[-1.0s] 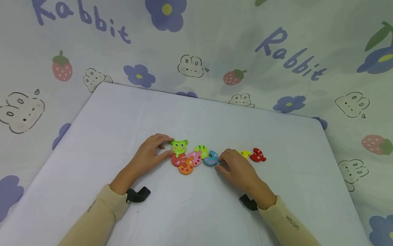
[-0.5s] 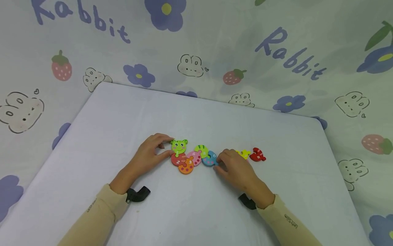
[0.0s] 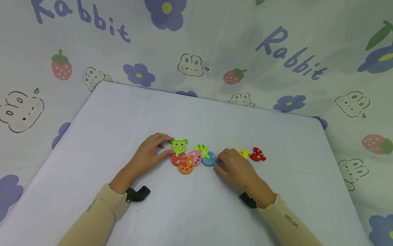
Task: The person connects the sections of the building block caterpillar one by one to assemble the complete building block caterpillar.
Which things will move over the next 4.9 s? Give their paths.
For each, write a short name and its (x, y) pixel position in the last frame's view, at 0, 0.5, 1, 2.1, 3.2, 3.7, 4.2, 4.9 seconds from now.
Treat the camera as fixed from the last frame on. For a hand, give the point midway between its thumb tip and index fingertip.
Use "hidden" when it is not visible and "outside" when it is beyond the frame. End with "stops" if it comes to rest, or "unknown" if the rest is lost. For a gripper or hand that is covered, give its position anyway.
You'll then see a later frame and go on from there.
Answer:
yellow dotted caterpillar segment: (244, 154) (244, 154) (244, 154) (244, 154) (244, 154) (238, 147) stops
right hand: (213, 169) (229, 166) (240, 162) (242, 167) (245, 160) (238, 152) stops

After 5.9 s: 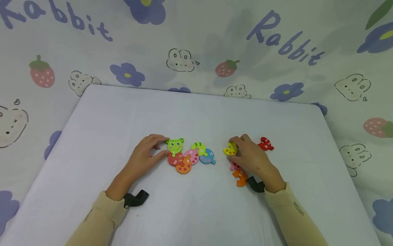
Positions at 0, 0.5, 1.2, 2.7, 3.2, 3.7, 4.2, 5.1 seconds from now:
yellow dotted caterpillar segment: (230, 150) (226, 152) (215, 164) stops
right hand: (226, 152) (222, 155) (211, 167) (225, 161) (252, 144) (246, 155) (258, 150) (258, 145)

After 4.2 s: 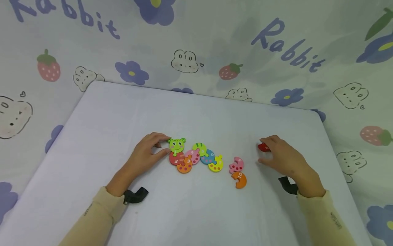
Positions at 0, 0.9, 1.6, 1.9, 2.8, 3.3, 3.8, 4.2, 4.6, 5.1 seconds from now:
red striped caterpillar segment: (264, 147) (263, 145) (254, 144) (238, 147) (222, 157) stops
pink dotted caterpillar segment: (236, 165) (236, 165) (236, 165) (236, 165) (236, 165) (236, 165) (236, 165) (236, 165) (245, 167) (246, 164)
right hand: (258, 152) (258, 147) (248, 147) (233, 151) (218, 159) (217, 161) (220, 159) (233, 160) (237, 167) (240, 164)

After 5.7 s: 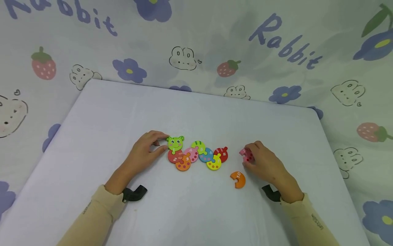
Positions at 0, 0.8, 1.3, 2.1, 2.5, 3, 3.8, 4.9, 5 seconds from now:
pink dotted caterpillar segment: (247, 155) (225, 144) (227, 146) (226, 149) (228, 152) (227, 154) stops
right hand: (243, 158) (223, 147) (224, 150) (224, 153) (225, 156) (223, 160) (223, 161) (234, 184) (234, 184)

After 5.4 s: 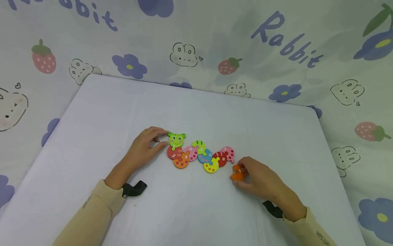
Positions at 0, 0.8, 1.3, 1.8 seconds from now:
caterpillar front section with green head: (184, 149) (184, 149) (184, 149) (193, 148)
yellow dotted caterpillar segment: (211, 165) (211, 165) (211, 165) (220, 165)
red striped caterpillar segment: (220, 159) (220, 159) (220, 159) (228, 158)
pink dotted caterpillar segment: (228, 153) (228, 153) (228, 153) (236, 152)
orange caterpillar tail segment: (238, 173) (236, 162) (235, 162) (243, 162)
right hand: (233, 178) (231, 166) (231, 167) (237, 167)

